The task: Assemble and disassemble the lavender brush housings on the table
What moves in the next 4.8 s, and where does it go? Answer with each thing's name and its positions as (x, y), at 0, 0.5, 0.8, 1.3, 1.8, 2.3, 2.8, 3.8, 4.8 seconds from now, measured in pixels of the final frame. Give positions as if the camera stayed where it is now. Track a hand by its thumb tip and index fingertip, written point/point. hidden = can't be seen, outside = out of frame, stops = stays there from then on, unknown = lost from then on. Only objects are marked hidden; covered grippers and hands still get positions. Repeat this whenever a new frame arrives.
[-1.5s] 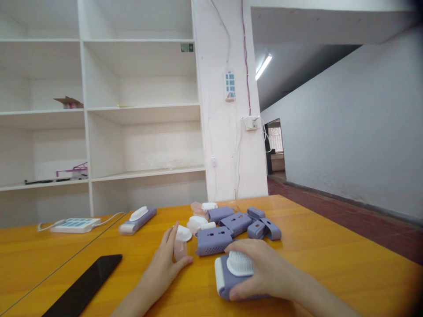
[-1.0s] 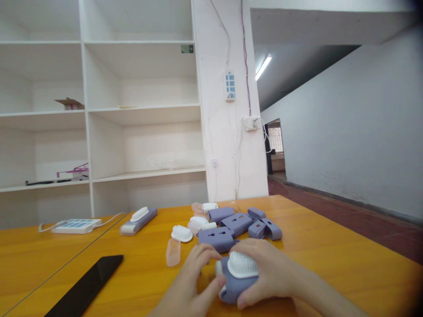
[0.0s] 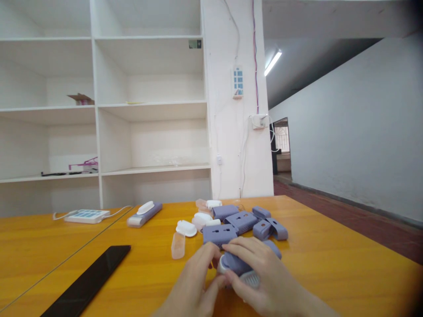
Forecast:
lavender brush housing: (246, 262) (248, 263) (247, 262) (246, 259) (244, 260) (247, 261) (263, 271) (251, 278) (242, 283)
white oval brush head: (250, 278) (251, 284) hidden hidden hidden (253, 288) (266, 294) (249, 274) (238, 262)
small white roller: (221, 267) (225, 274) (225, 272) (224, 272) (224, 273) (202, 254) (190, 251) (197, 254) (197, 254)
left hand: (225, 276)/(224, 274) (226, 286)/(226, 280) (225, 283)/(228, 278) (230, 276)/(230, 277) (229, 277)/(223, 274) (206, 250)/(204, 252) (195, 243)/(194, 239) (241, 314)/(239, 252) (239, 310)/(233, 272)
right hand: (232, 274)/(223, 256) (232, 277)/(226, 275) (230, 273)/(222, 268) (231, 266)/(223, 265) (228, 266)/(223, 266) (225, 249)/(233, 264) (231, 245)/(245, 269) (230, 236)/(236, 249) (229, 265)/(240, 232)

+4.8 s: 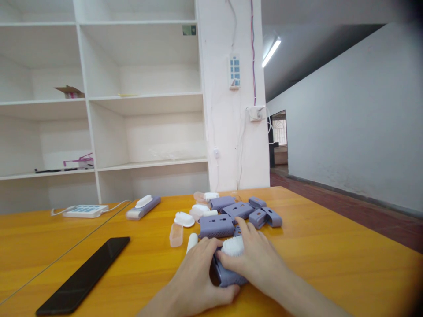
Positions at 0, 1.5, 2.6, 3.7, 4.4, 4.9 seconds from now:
left hand: (233, 289)/(228, 256) (226, 288)/(225, 248) (228, 290)/(227, 243) (226, 292)/(224, 242) (228, 292)/(227, 250) (228, 293)/(227, 249)
right hand: (224, 250)/(236, 220) (220, 245)/(225, 243) (225, 244)/(228, 242) (229, 264)/(233, 242) (223, 243)/(230, 251) (220, 242)/(228, 249)

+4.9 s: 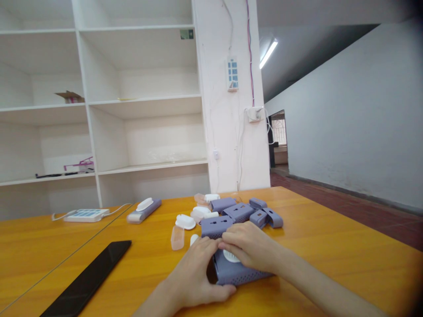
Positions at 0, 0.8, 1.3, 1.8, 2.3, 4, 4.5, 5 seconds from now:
white oval brush head: (231, 254) (232, 253) (232, 252) (233, 259) (239, 250) (249, 249) (250, 248) (245, 248)
left hand: (230, 296)/(228, 251) (231, 296)/(227, 250) (232, 298)/(228, 252) (231, 299)/(228, 251) (228, 300)/(222, 243) (259, 258)/(245, 250) (258, 257)/(243, 244) (262, 264)/(240, 239)
right hand: (222, 244)/(229, 251) (223, 245)/(232, 253) (222, 245)/(231, 253) (224, 243)/(233, 250) (237, 263)/(249, 248) unknown

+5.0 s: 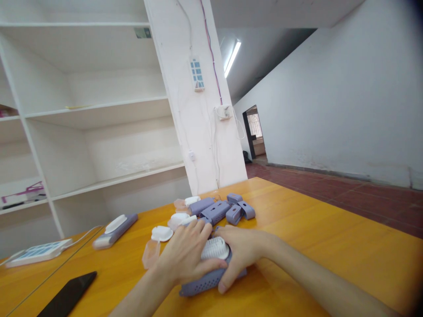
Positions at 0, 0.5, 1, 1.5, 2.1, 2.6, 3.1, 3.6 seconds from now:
lavender brush housing: (211, 273) (211, 273) (210, 277) (207, 278) (208, 280) (208, 280) (207, 285) (208, 280)
white oval brush head: (215, 250) (216, 251) (212, 258) (209, 259) (215, 256) (207, 262) stops
left hand: (229, 264)/(211, 242) (229, 267)/(218, 248) (226, 275)/(219, 253) (224, 276)/(216, 251) (231, 276)/(218, 248) (221, 277)/(216, 252) (226, 281)/(220, 253) (225, 280)/(219, 252)
right hand: (229, 294)/(210, 252) (241, 295)/(218, 244) (237, 295)/(215, 246) (237, 298)/(213, 246) (237, 298)/(212, 245) (237, 299)/(212, 246) (239, 302)/(210, 245) (236, 295)/(209, 243)

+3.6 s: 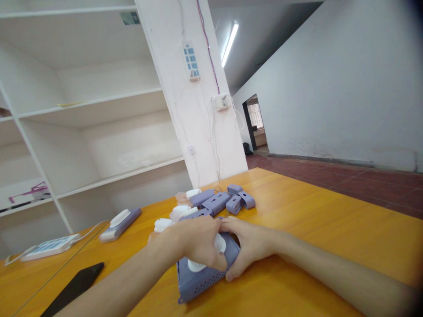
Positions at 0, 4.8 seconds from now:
lavender brush housing: (208, 269) (216, 242)
white oval brush head: (207, 253) (178, 270)
left hand: (224, 268)/(219, 241) (199, 242)/(196, 230)
right hand: (235, 282)/(209, 233) (209, 212)/(201, 223)

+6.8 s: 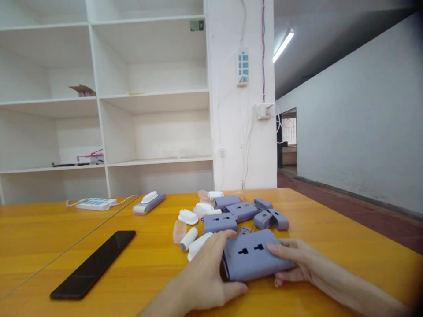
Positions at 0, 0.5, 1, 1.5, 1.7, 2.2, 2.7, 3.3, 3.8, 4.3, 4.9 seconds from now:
lavender brush housing: (256, 254) (256, 257) (258, 259) (257, 261) (257, 262) (260, 261) (259, 264) (258, 266) (260, 267) (261, 266) (262, 264)
left hand: (244, 294)/(237, 234) (240, 291)/(240, 236) (251, 301)/(244, 238) (250, 302)/(244, 238) (248, 301)/(244, 239) (252, 303)/(245, 237) (250, 307)/(246, 241) (249, 305)/(245, 241) (259, 312)/(248, 246) (276, 309)/(258, 243) (274, 305)/(254, 241)
right hand: (270, 246)/(266, 248) (268, 242)/(261, 244) (270, 247)/(266, 256) (267, 249)/(257, 252) (267, 250)/(256, 250) (272, 250)/(255, 252) (269, 250)/(262, 258) (268, 252)/(264, 261) unknown

